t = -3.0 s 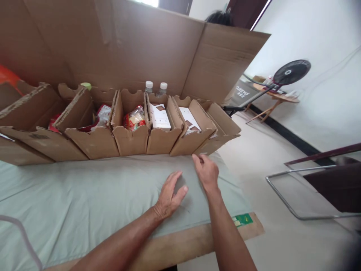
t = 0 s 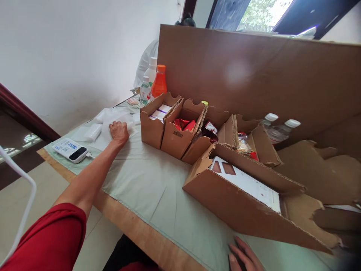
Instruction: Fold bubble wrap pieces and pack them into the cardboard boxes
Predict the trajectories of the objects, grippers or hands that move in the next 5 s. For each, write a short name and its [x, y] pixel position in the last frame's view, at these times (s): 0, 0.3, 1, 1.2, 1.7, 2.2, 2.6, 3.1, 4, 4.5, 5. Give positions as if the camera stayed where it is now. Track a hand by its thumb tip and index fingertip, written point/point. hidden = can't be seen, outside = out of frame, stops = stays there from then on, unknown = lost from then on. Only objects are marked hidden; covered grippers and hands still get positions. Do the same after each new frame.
cardboard box with white carton: [254, 199] [254, 199] [254, 199] [254, 199] [254, 199] [254, 199] [253, 202] [245, 192] stops
bubble wrap piece: [123, 124] [136, 145] outside outside [217, 255] [215, 252] [231, 262] [231, 262] outside [180, 245] [174, 207]
left hand: [128, 130]/[129, 127] [129, 148]/[130, 144] outside/[225, 225] outside/[217, 270] [171, 205]/[173, 189] [182, 238]/[191, 219] [206, 204]/[201, 179] [194, 223]/[198, 199] [162, 214]/[160, 214] [173, 190]/[174, 171] [157, 219]/[161, 196]

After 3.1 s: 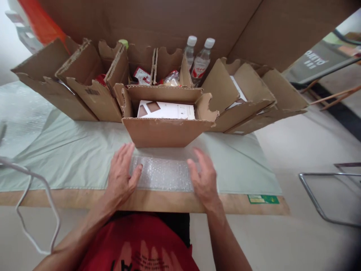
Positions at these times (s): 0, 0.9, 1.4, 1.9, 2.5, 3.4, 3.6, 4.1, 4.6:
bubble wrap piece: [164, 174] [167, 181] [121, 185] [113, 161] [113, 166] [114, 170] [116, 175] [112, 185] [146, 179]
left hand: [140, 164]/[137, 145] [116, 172]/[116, 173] [115, 149]/[111, 132] [113, 178]/[112, 160] [112, 194]/[116, 182] [113, 186]/[113, 175] [111, 185]/[113, 174] [106, 188]/[111, 175] [124, 185]/[129, 172]
right hand: [183, 159]/[183, 148] [212, 177]/[212, 178] [144, 211]/[137, 205] [137, 186]/[133, 170] [131, 184]/[125, 183] [129, 185]/[125, 178] [129, 185]/[126, 174] [127, 183]/[125, 178] [163, 181]/[163, 171]

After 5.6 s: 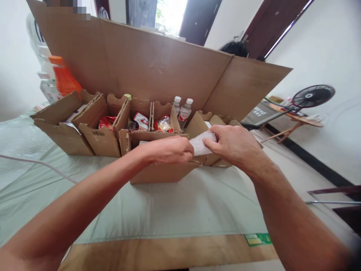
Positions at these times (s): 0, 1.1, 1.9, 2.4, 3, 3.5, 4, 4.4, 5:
cardboard box with white carton: [158, 162] [158, 162] [156, 161] [164, 160] [208, 162] [218, 203] [214, 180] [204, 158] [190, 139]
bubble wrap piece: [202, 144] [179, 152] [231, 206] [231, 206] [231, 206] [231, 206] [231, 206] [231, 206] hidden
left hand: [186, 156]/[186, 166] [132, 194]/[125, 175] [136, 172]/[120, 151] [142, 166]/[131, 141] [154, 165]/[143, 138] [174, 183]/[167, 161] [192, 198]/[181, 175] [185, 176]/[179, 163] [163, 206]/[167, 200]
right hand: [208, 139]/[212, 140] [185, 148]/[183, 147] [181, 170]/[180, 153] [207, 174]/[201, 150] [226, 167]/[217, 143] [228, 234]/[239, 209] [208, 210]/[207, 202] [197, 187]/[202, 186] [188, 164]/[187, 166]

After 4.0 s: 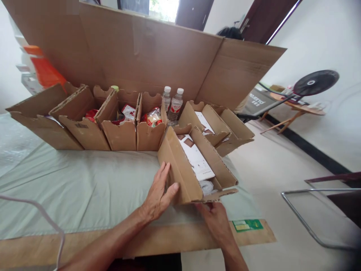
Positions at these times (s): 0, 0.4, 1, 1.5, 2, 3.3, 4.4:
cardboard box with white carton: [195, 166] [186, 145] [170, 126] [170, 126] [170, 126] [173, 118] [181, 114]
cardboard box with red snack bag: [152, 122] [152, 122] [152, 122] [153, 136] [189, 188] [147, 169] [146, 170]
left hand: [177, 186]/[169, 165] [171, 166]/[168, 154] [150, 195]/[156, 190] [122, 192]/[128, 186] [137, 207]/[135, 180] [115, 195]/[112, 188] [114, 194]/[110, 184]
right hand: [195, 198]/[196, 190] [186, 176]/[192, 175] [176, 154]/[176, 156] [155, 154]/[150, 155] [209, 232]/[212, 215] [170, 131]/[165, 129] [168, 117]/[164, 117]

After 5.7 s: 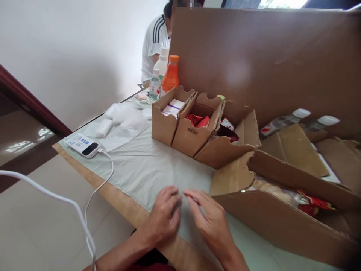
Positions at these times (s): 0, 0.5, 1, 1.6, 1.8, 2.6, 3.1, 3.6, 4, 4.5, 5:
bubble wrap piece: [123, 135] [127, 130] [170, 191] outside [202, 251] [193, 201] [193, 200] [189, 206] [188, 215] [188, 223] [217, 254]
left hand: [176, 207]/[184, 195] [179, 210]/[185, 200] [149, 175]/[164, 176] [197, 221]/[179, 185] [193, 201]/[179, 169] [177, 206]/[180, 189] [179, 220]/[183, 200] [177, 211]/[183, 200] [175, 223]/[182, 216] [178, 231]/[172, 214] [218, 249]/[210, 230]
right hand: [187, 197]/[179, 195] [116, 146]/[115, 149] [195, 214]/[187, 215] outside outside [213, 242]/[210, 227] [195, 232]/[186, 222] [197, 237]/[192, 226] [199, 242]/[194, 229] [195, 233]/[190, 221] outside/[231, 267]

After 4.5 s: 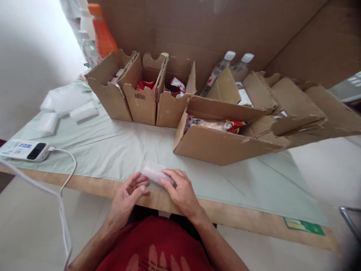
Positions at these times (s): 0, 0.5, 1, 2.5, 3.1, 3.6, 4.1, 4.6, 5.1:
cardboard box with red snack bag: [221, 134] [221, 134] [222, 139] [176, 139] [175, 144] [209, 158] [222, 157] [216, 144] [209, 108]
bubble wrap piece: [157, 175] [176, 185] [302, 134] [221, 177] [221, 177] [221, 177] [221, 177] [221, 177] hidden
left hand: [145, 182]/[143, 174] [172, 179]/[170, 171] [203, 146]/[214, 144] [158, 155]/[149, 143] [150, 158]/[141, 146] [179, 160]/[168, 143] [208, 199]/[197, 161] [191, 174]/[189, 151] [191, 137]/[186, 134]
right hand: [162, 178]/[157, 173] [190, 190]/[187, 187] [334, 130]/[321, 125] [228, 165]/[222, 159] [217, 179]/[215, 164] [239, 202]/[249, 183] [231, 186]/[231, 178] [224, 173]/[222, 173] [218, 149]/[215, 147]

